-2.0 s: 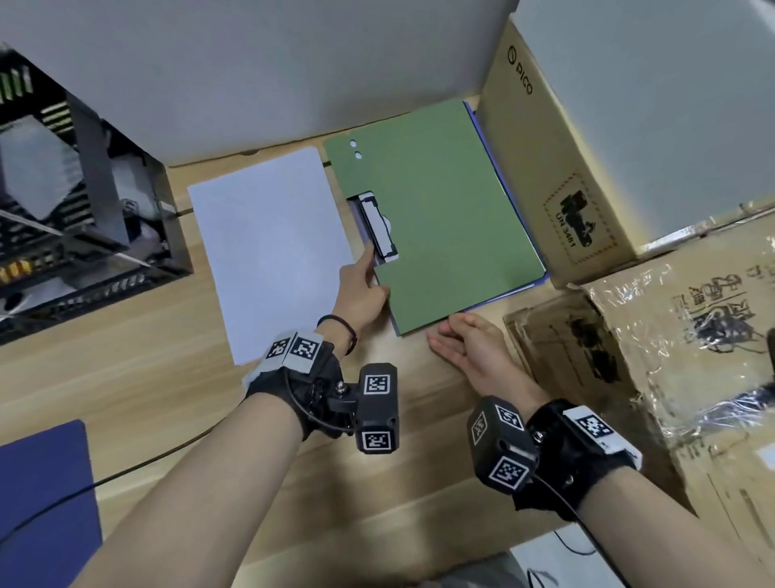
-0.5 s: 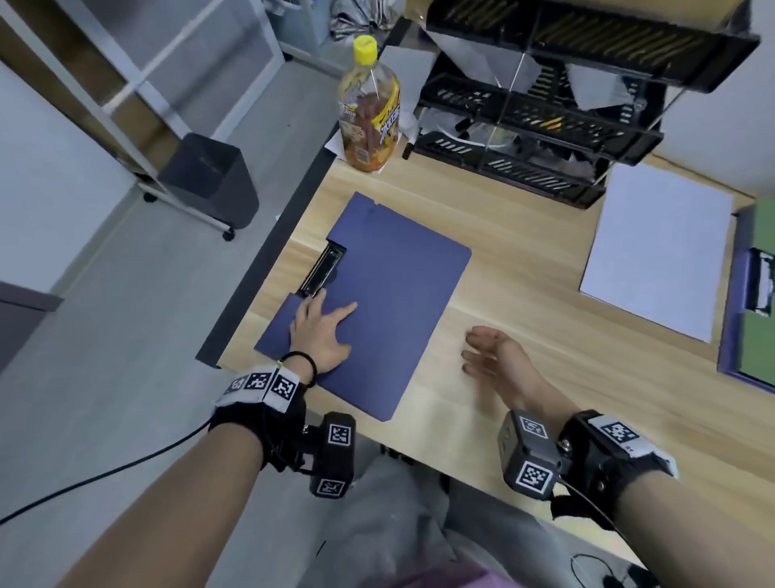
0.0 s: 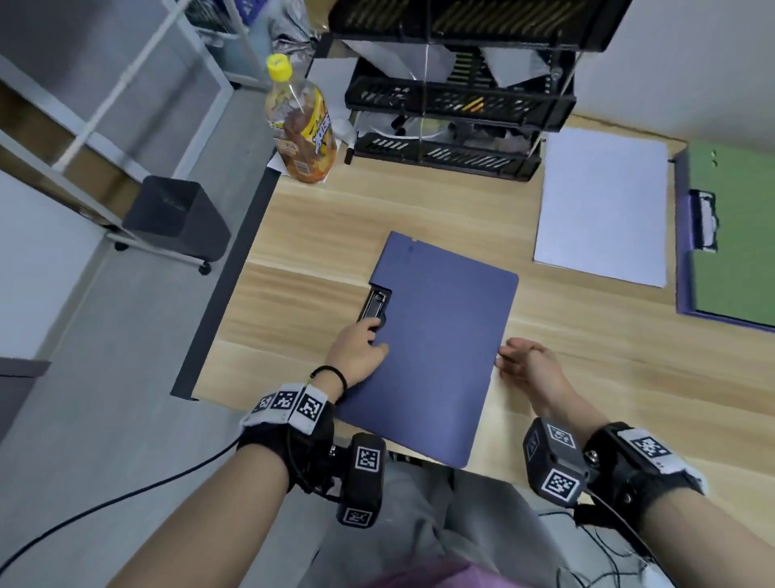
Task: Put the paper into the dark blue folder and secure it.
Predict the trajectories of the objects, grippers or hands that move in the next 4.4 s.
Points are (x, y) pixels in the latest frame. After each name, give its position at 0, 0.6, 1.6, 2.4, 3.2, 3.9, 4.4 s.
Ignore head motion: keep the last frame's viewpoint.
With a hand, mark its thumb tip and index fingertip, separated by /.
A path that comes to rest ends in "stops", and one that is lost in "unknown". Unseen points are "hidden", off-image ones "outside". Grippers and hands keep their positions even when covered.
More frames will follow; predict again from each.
dark blue folder: (434, 346) (520, 402) (477, 384) stops
left hand: (385, 347)/(380, 324) (467, 367)/(460, 373) (334, 293)/(331, 260) (426, 320)/(420, 316) (534, 239)/(545, 236) (583, 224)/(555, 219) (574, 224)/(574, 210)
right hand: (509, 353)/(508, 341) (609, 402)/(609, 404) (484, 346)/(466, 338) (585, 368)/(570, 353) (654, 247)/(654, 240) (646, 265)/(644, 255) (645, 269)/(638, 268)

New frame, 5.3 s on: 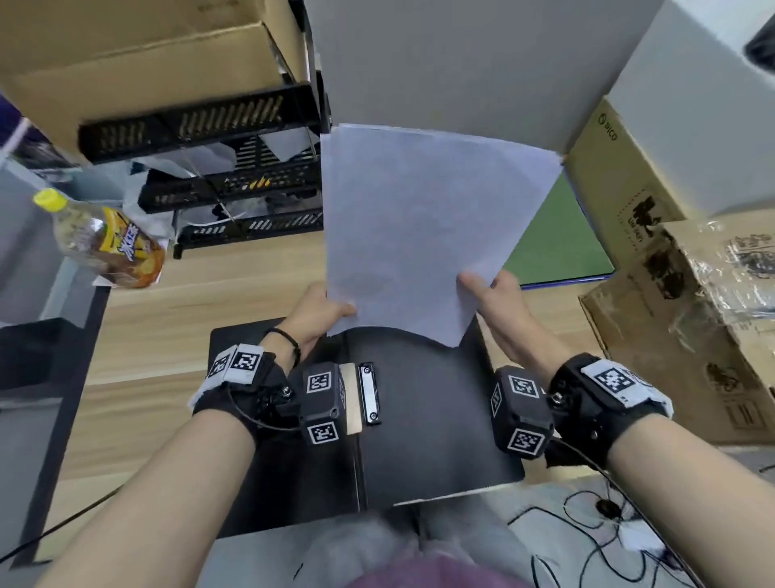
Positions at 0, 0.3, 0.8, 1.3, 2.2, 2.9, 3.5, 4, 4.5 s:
dark blue folder: (363, 422) (363, 422) (363, 422) (363, 422) (363, 422) (363, 422) (363, 422) (363, 422) (356, 392)
stack of white paper: (424, 230) (412, 236) (417, 283) (452, 387) (442, 378) (430, 370) (433, 375) (427, 380) (424, 386)
left hand: (355, 311)/(363, 284) (348, 298)/(352, 262) (337, 273)/(352, 264) (354, 367)/(355, 356) (374, 377)/(357, 358) (373, 379)/(354, 359) (379, 378)/(353, 360) (361, 377)/(350, 361) (219, 476)/(213, 461)
right hand: (460, 276)/(456, 266) (464, 279)/(463, 255) (469, 293)/(461, 281) (499, 366)/(496, 380) (476, 352)/(468, 354) (460, 342)/(452, 352) (469, 354)/(467, 344) (476, 375)/(474, 365) (388, 414)/(381, 406)

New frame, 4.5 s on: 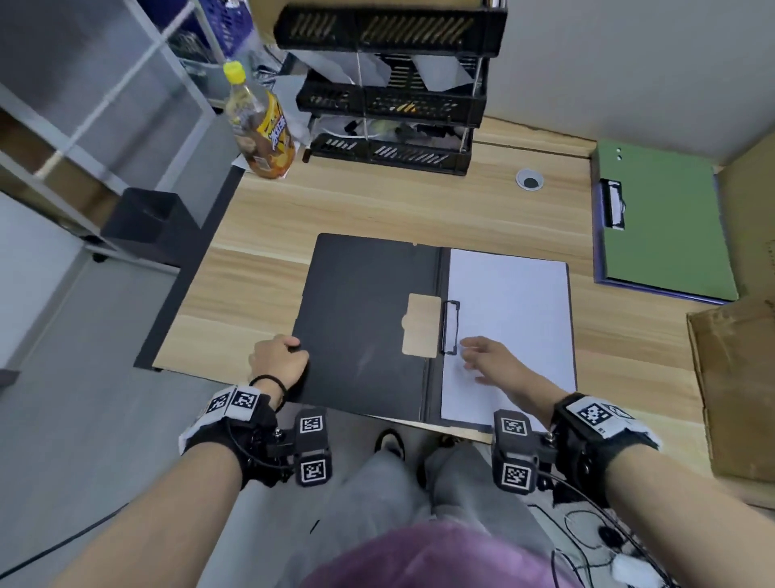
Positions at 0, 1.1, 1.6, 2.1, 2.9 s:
dark blue folder: (430, 330) (466, 313) (482, 320) (469, 321) (591, 225)
left hand: (302, 353)/(299, 340) (462, 270)/(485, 273) (409, 313)/(409, 305) (409, 338)/(414, 317) (530, 228)/(536, 209)
right hand: (466, 353)/(459, 345) (480, 281)/(469, 263) (559, 387)/(566, 369) (527, 372)/(526, 371) (633, 307)/(622, 302)

